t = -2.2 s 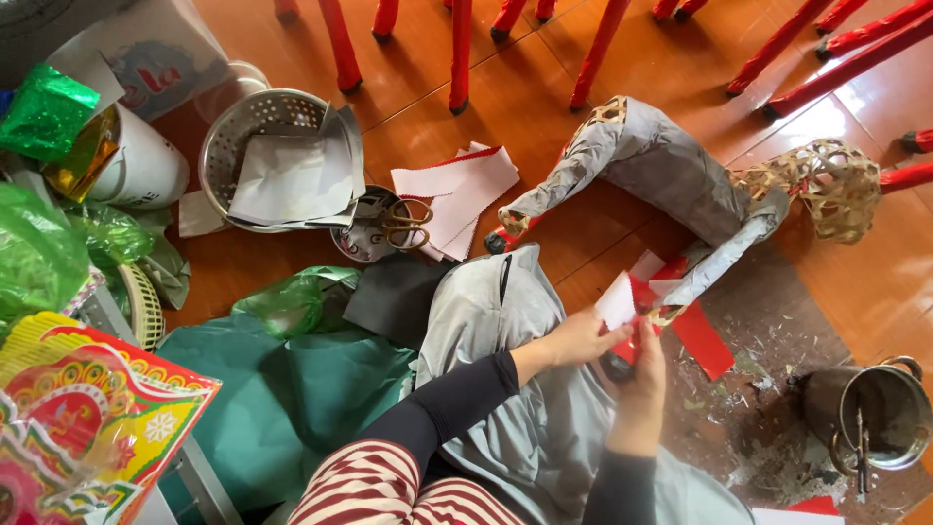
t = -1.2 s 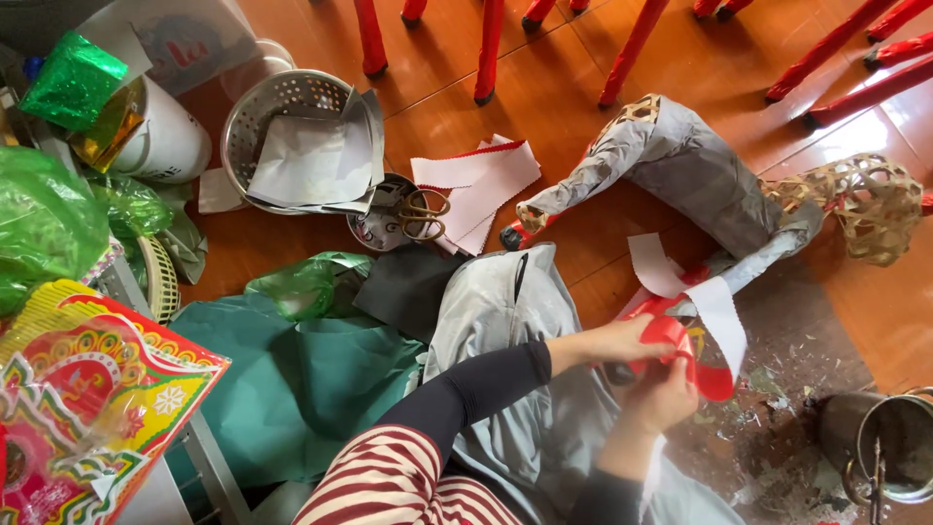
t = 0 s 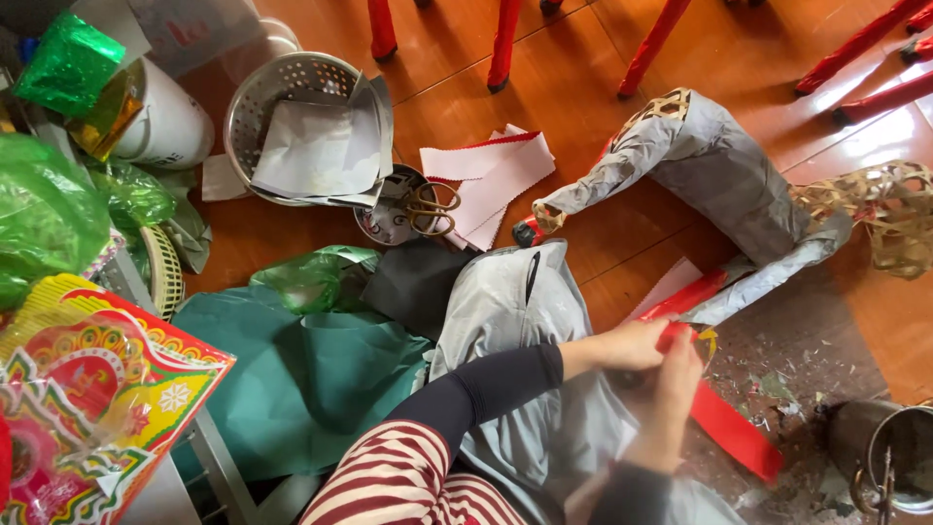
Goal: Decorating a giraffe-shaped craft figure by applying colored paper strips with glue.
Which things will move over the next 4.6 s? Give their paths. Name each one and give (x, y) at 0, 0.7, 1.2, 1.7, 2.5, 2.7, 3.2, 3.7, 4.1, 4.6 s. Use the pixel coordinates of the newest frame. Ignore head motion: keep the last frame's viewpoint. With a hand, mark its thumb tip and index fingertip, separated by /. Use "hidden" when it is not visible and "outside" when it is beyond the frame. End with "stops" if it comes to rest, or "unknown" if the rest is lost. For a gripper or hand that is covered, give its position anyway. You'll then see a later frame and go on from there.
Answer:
paper-covered bamboo giraffe figure: (736, 182) (715, 178) (716, 178) (686, 200) (714, 221) (713, 221) (703, 208) (724, 217) (705, 206) (707, 196)
red paper strip with white back: (717, 411) (668, 313) (646, 308) (735, 290) (686, 326) (647, 308) (669, 266) (718, 362) (692, 350) (786, 254)
left hand: (672, 359)/(664, 338) (677, 360)/(681, 291) (657, 342)/(629, 354) (719, 333)/(721, 315) (630, 350)/(650, 317) (642, 358)/(658, 307) (695, 277)/(725, 227) (686, 326)/(706, 281) (661, 332)/(671, 286) (765, 288)/(816, 251)
right hand: (689, 331)/(665, 329) (685, 326)/(662, 316) (680, 317)/(662, 315) (664, 337)/(678, 330) (658, 332)/(645, 329) (668, 312)/(648, 309) (660, 311)/(648, 308) (677, 340)/(670, 335) (676, 309)/(664, 307) (687, 306)/(706, 306)

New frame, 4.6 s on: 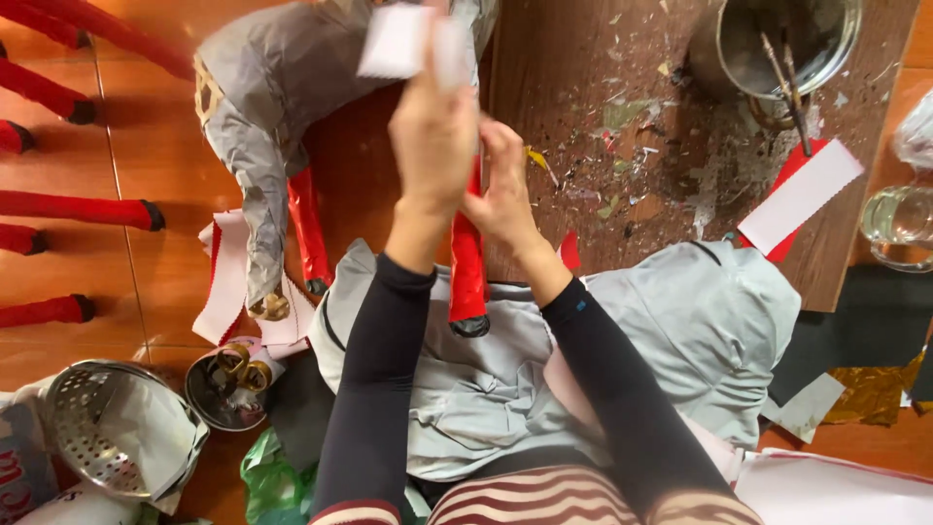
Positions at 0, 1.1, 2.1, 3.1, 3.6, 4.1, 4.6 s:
paper-covered bamboo giraffe figure: (324, 61) (345, 43) (347, 59) (337, 73) (330, 71) stops
red paper strip with white back: (411, 44) (415, 106) (454, 97) (454, 107) (479, 125) (497, 117) (471, 137)
thin wooden glue brush: (792, 85) (792, 85) (747, 77) (537, 82) (856, 96) stops
left hand: (457, 80)/(413, 12) (504, 187)/(449, 109) (441, 100)/(458, 87) (457, 129)/(447, 82) (456, 112)/(443, 67) (461, 123)/(440, 90) (479, 136)/(444, 95)
right hand: (461, 152)/(478, 117) (457, 93)/(434, 83) (731, 135)/(749, 109) (586, 159)/(571, 144) (580, 154)/(562, 152) (504, 130)/(497, 137) (469, 106)/(466, 109)

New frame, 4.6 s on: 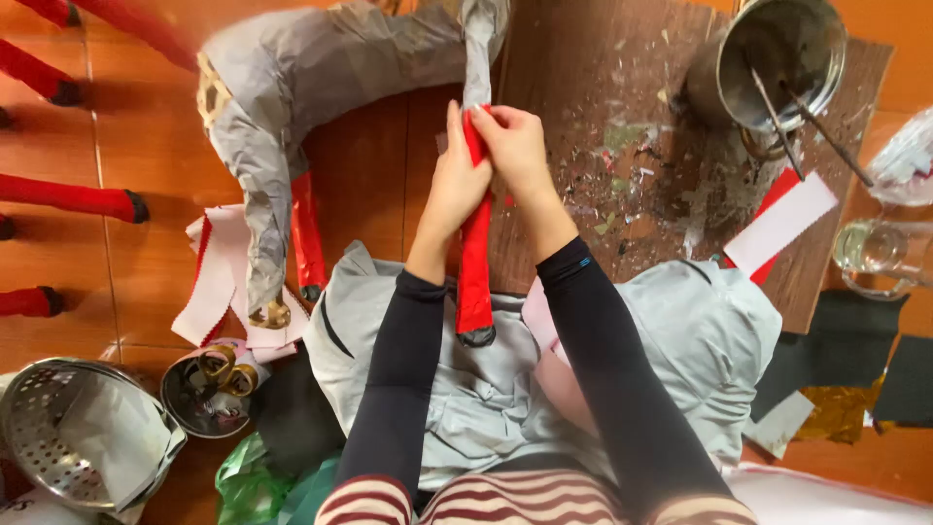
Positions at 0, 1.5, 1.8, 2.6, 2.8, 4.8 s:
paper-covered bamboo giraffe figure: (343, 61) (569, 217) (418, 177) (429, 201) (460, 205) (460, 205)
left hand: (485, 137)/(452, 96) (199, 208)/(254, 202) (431, 273)/(434, 260) (446, 274)/(457, 283) (512, 401)/(520, 391) (538, 289)/(553, 276)
right hand: (475, 109)/(471, 112) (644, 195)/(622, 145) (686, 212)/(680, 179) outside outside (642, 306)/(625, 281)

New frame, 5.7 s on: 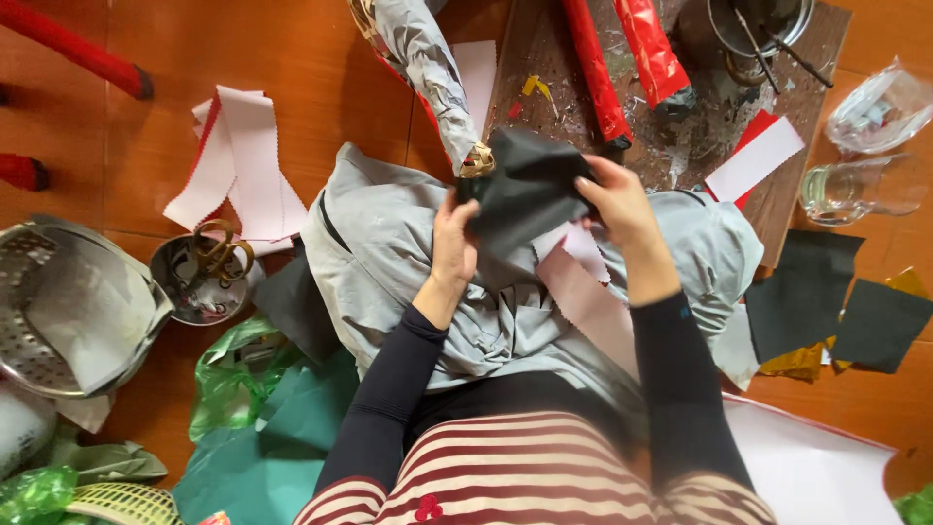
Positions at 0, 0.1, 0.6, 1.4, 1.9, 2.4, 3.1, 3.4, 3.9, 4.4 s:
paper-covered bamboo giraffe figure: (420, 44) (420, 44) (420, 44) (431, 48) (424, 55) (416, 67) (408, 65) (413, 69) (427, 74) (450, 64)
black paper sheet: (525, 197) (506, 188) (498, 192) (470, 171) (479, 181) (497, 181) (481, 171) (480, 174) (478, 182) (470, 182)
left hand: (475, 204)/(466, 179) (459, 195)/(447, 169) (442, 191)/(468, 178) (468, 185)/(473, 166) (467, 155)/(440, 135) (482, 157)/(448, 129) (483, 156)/(463, 132) (481, 155)/(465, 136) (482, 161)/(473, 137) (480, 161)/(482, 157)
right hand: (576, 183)/(571, 159) (559, 172)/(553, 147) (564, 170)/(565, 131) (485, 155)/(494, 143) (465, 153)/(476, 147) (542, 202)/(544, 183) (494, 178)/(500, 170) (512, 181)/(512, 150) (491, 167)/(485, 158) (494, 198)/(494, 181)

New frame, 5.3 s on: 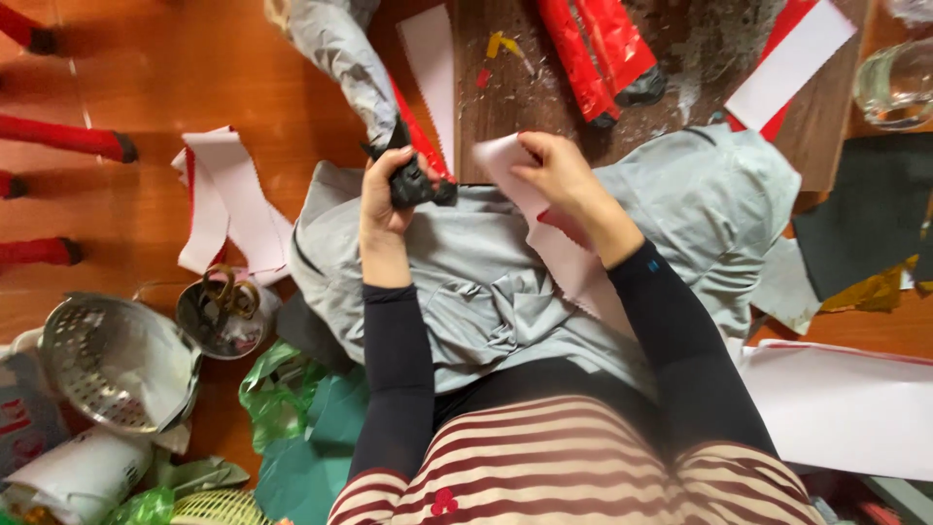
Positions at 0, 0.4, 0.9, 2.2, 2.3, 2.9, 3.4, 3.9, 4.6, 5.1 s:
paper-covered bamboo giraffe figure: (338, 41) outside outside (315, 26) (318, 32) (331, 42) (333, 48) (329, 45) (338, 22) outside
long red paper strip with white back: (561, 248) (765, 80) (696, 11) (451, 96) (452, 102) (473, 97) (479, 102) (477, 95) (422, 83) (221, 49)
black paper sheet: (405, 172) (412, 170) (422, 164) (406, 183) (409, 186) (425, 185) (426, 184) (427, 180) (427, 175) (422, 183)
left hand: (405, 148)/(417, 161) (410, 146)/(422, 126) (423, 138)/(437, 137) (355, 156)/(371, 152) (365, 153)/(375, 150) (377, 161)/(369, 158) (389, 155)/(385, 130) (418, 152)/(406, 130) (377, 156)/(338, 133) (330, 56)/(309, 34)
right hand: (518, 170)/(525, 159) outside outside (413, 168)/(378, 147) (424, 174)/(391, 144) (452, 128)/(453, 109) (454, 128)/(458, 106) (427, 156)/(424, 136) (389, 119)/(386, 124) (391, 110)/(373, 109)

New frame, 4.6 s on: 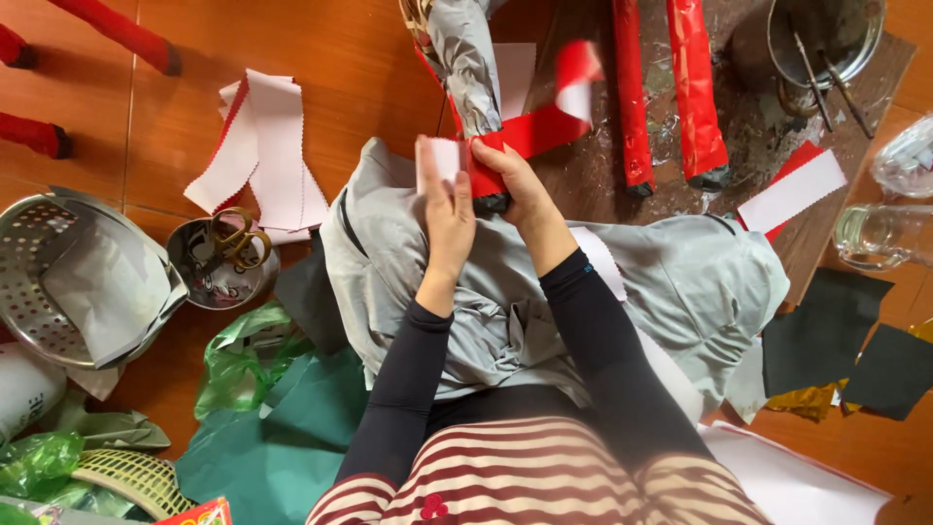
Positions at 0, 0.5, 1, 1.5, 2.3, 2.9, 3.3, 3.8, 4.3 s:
paper-covered bamboo giraffe figure: (464, 41) outside outside outside outside outside outside outside outside
long red paper strip with white back: (542, 128) (380, 28) (484, 105) (498, 91) (428, 151) (435, 138) (403, 135) (300, 48) (495, 132)
black paper sheet: (490, 204) (477, 208) (466, 212) (465, 215) (463, 219) (464, 205) (466, 215) (460, 229) (469, 226)
left hand: (461, 174)/(425, 139) (440, 66)/(430, 41) (476, 168)/(451, 143) (479, 173)/(440, 130) (401, 130)/(391, 124) (431, 142)/(443, 175) (428, 151)/(406, 148) (415, 106)/(380, 70) (484, 161)/(433, 117)
right hand: (476, 143)/(466, 145) (486, 137)/(465, 129) (487, 146)/(479, 140) (493, 154)/(485, 154) (459, 126)/(447, 137) (462, 112)/(441, 138) (460, 122)/(446, 146) (461, 142)/(464, 138) (502, 138)/(497, 128)

